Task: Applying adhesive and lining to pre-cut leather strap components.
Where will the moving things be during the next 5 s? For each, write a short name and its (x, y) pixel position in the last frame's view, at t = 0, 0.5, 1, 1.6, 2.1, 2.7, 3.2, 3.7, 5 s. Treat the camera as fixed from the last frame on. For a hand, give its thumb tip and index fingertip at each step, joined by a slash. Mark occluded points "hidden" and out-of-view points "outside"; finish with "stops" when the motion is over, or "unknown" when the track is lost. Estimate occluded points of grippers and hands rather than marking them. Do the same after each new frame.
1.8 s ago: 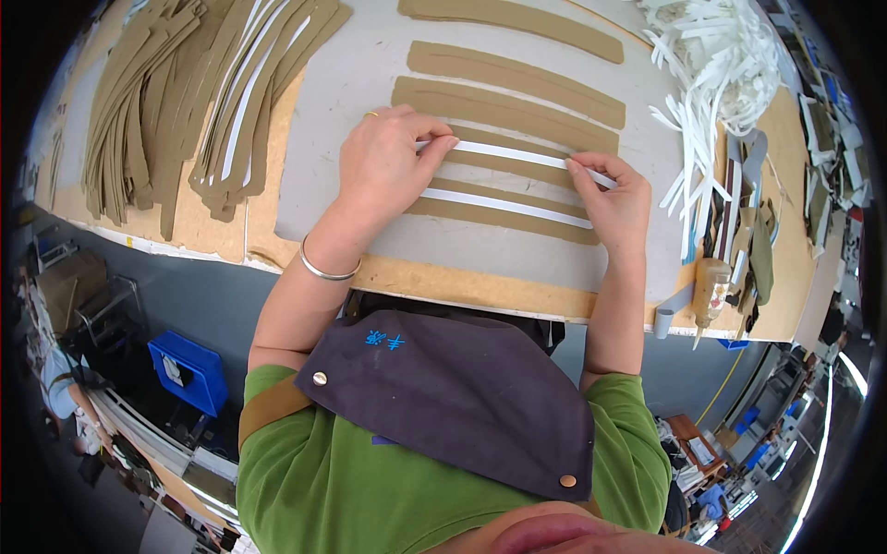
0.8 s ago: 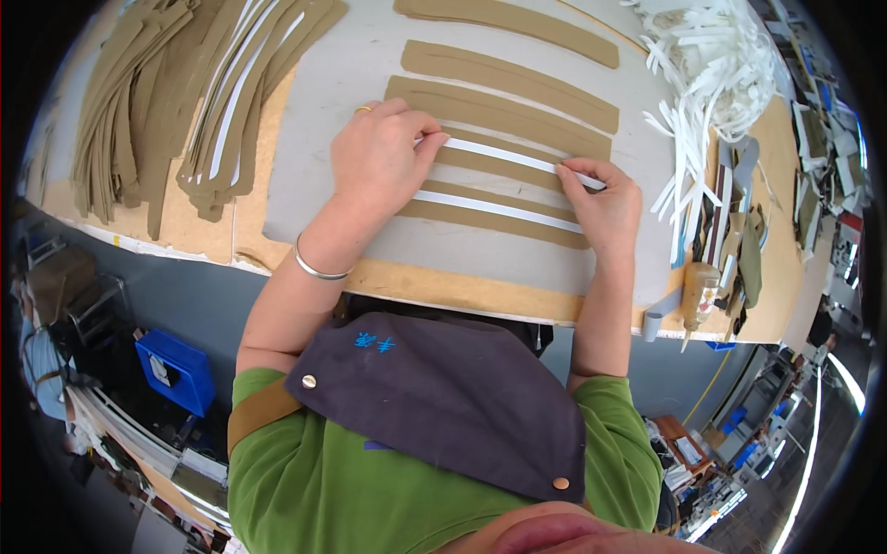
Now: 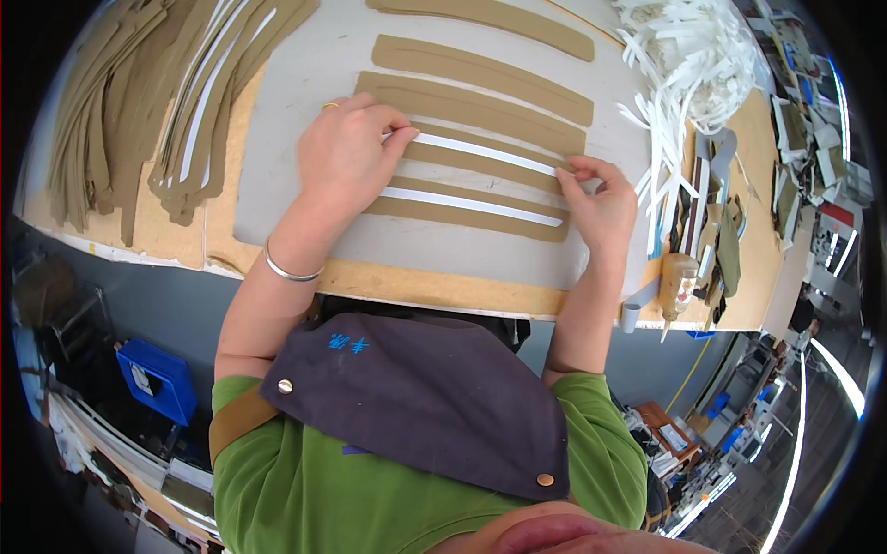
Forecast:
white lining strip: (481, 150) (434, 140) (396, 134) (410, 136) (470, 147) stops
left hand: (405, 130)/(396, 129) (403, 129)/(401, 114) (382, 180)/(386, 136) (379, 176)/(385, 140) (373, 172)/(382, 138) (528, 207)/(548, 180) (529, 207)/(549, 180) (538, 205)/(554, 183) (527, 208)/(526, 208)
right hand: (568, 175)/(575, 165) (471, 165)/(462, 146) (432, 166)/(422, 139) (438, 174)/(433, 143) (553, 211)/(565, 186) (567, 202)/(573, 183) (581, 210)/(597, 187) (661, 194)/(670, 191) (651, 187)/(655, 186)

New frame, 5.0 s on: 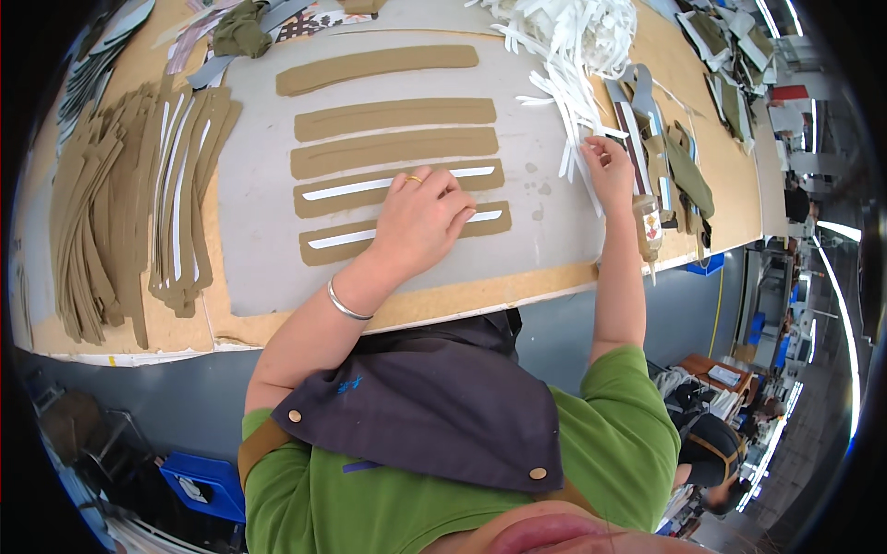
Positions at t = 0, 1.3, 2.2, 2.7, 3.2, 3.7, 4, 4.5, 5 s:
white lining strip: (588, 180) (428, 149) (401, 148) (401, 147) (403, 148) (376, 148) (372, 149) (348, 153) (391, 146)
left hand: (465, 213)/(464, 213) (373, 168)/(376, 169) (337, 154)/(330, 157) (339, 154)/(330, 157) (338, 154)/(329, 156) (341, 151)/(333, 153) (316, 163)/(305, 146) (333, 196)/(321, 161) (319, 190)/(312, 161)
right hand: (582, 149)/(586, 146) (482, 128)/(512, 99) (470, 139)/(479, 138) (471, 140)/(479, 138) (492, 142)/(496, 138) (407, 162)/(392, 149) (403, 163)/(389, 147) (379, 180)/(366, 152) (547, 157)/(552, 144)

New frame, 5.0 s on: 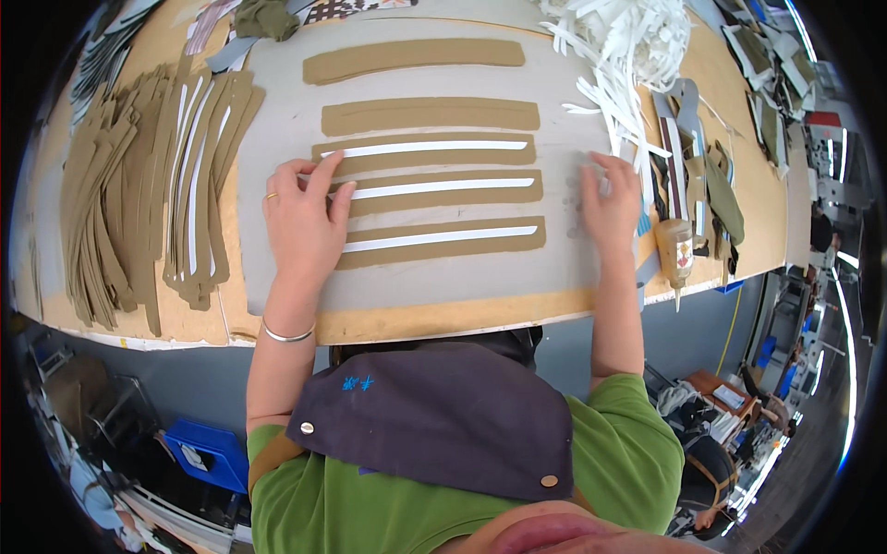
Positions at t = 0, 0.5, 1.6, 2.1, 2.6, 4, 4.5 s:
white lining strip: hidden (615, 154) hidden (642, 144) (654, 167) (457, 264) (442, 115)
left hand: (345, 186)/(339, 156) (337, 179)/(335, 163) (370, 158)/(367, 147) (353, 169)/(353, 160) (334, 173)/(339, 164) (471, 224)/(489, 185) (393, 118)/(390, 113)
right hand: (587, 170)/(593, 156) (622, 172)/(626, 175) (642, 171)/(646, 173) (661, 175)/(663, 174) (671, 196)/(671, 199) (485, 205)/(483, 200) (491, 115)/(490, 113)

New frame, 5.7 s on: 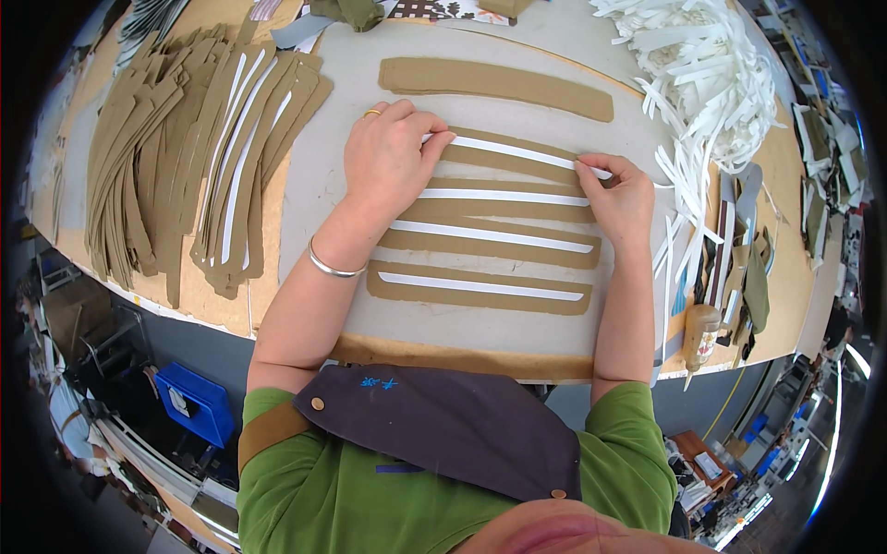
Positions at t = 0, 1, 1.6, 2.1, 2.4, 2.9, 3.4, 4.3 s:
white lining strip: (514, 151) (507, 148) (485, 145) (452, 138) (450, 137) (507, 145) stops
left hand: (444, 136)/(435, 132) (443, 136)/(434, 132) (421, 136)/(420, 104) (438, 188)/(434, 142) (437, 187)/(433, 140) (429, 182)/(429, 137) (475, 217)/(477, 145) (407, 278)/(393, 262)
right hand: (582, 169)/(585, 165) (541, 161)/(532, 141) (509, 160)/(497, 135) (470, 178)/(461, 146) (465, 181)/(456, 146) (515, 187)/(529, 150) (518, 208)/(544, 148) (561, 289)/(580, 283)

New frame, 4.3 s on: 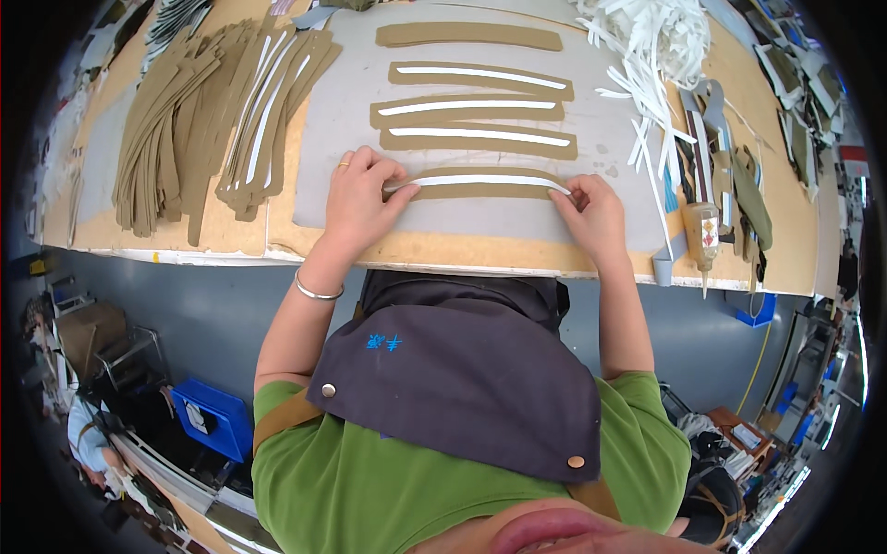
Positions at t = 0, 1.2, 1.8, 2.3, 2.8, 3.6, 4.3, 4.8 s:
tan strap with white lining: (482, 181) (498, 154) (487, 96) (491, 104) (433, 147) (255, 104) stops
tan leather strap: (478, 138) (504, 163) (487, 102) hidden hidden hidden hidden hidden
tan leather strap: (467, 108) (467, 108) (438, 133) (499, 121) (446, 162) hidden hidden hidden
tan leather strap: (482, 76) (482, 76) (482, 76) (528, 87) hidden hidden hidden hidden
white lining strip: (467, 104) (467, 104) (437, 129) (504, 122) (451, 156) hidden hidden hidden
left hand: (410, 192)/(397, 178) (501, 195)/(511, 145) (431, 118)/(422, 95) (471, 138)/(465, 114) (430, 169)/(427, 148) (321, 509)/(329, 496) (469, 41)/(467, 26) (418, 38)/(411, 33)
right hand: (553, 197)/(570, 190) (549, 158)/(550, 136) (550, 99)/(559, 85) (481, 203)/(478, 190) (485, 97)/(452, 98) (439, 112)/(437, 107) (425, 145)/(423, 142) (424, 133)/(422, 132)

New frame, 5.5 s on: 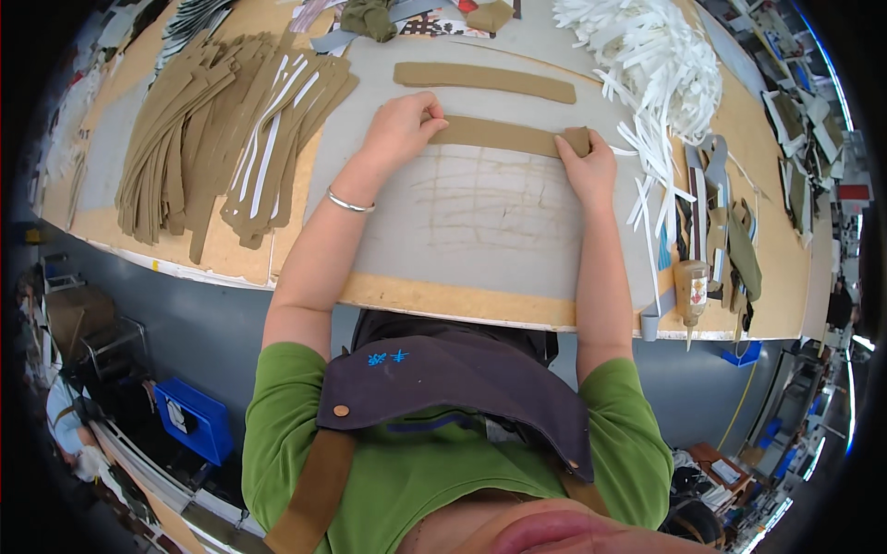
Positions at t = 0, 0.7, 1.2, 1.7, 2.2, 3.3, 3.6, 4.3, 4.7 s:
tan leather strap: (499, 134) (489, 131) (500, 148) (490, 124) (492, 134) (513, 136) (504, 133) (490, 166) (494, 169)
left hand: (440, 124)/(432, 121) (418, 119)/(406, 116) (474, 133)/(455, 130) (417, 117)/(404, 113) (418, 127)/(409, 112) (432, 120)/(426, 115) (431, 152)/(424, 148) (414, 156)/(407, 153) (410, 126)/(406, 116)
right hand: (559, 140)/(572, 133) (572, 145)/(583, 139) (475, 162)/(446, 159) (564, 139)/(569, 147) (582, 150)/(586, 144) (463, 176)/(461, 167) (572, 121)/(548, 105) (568, 169)/(580, 160) (590, 172)/(600, 154)

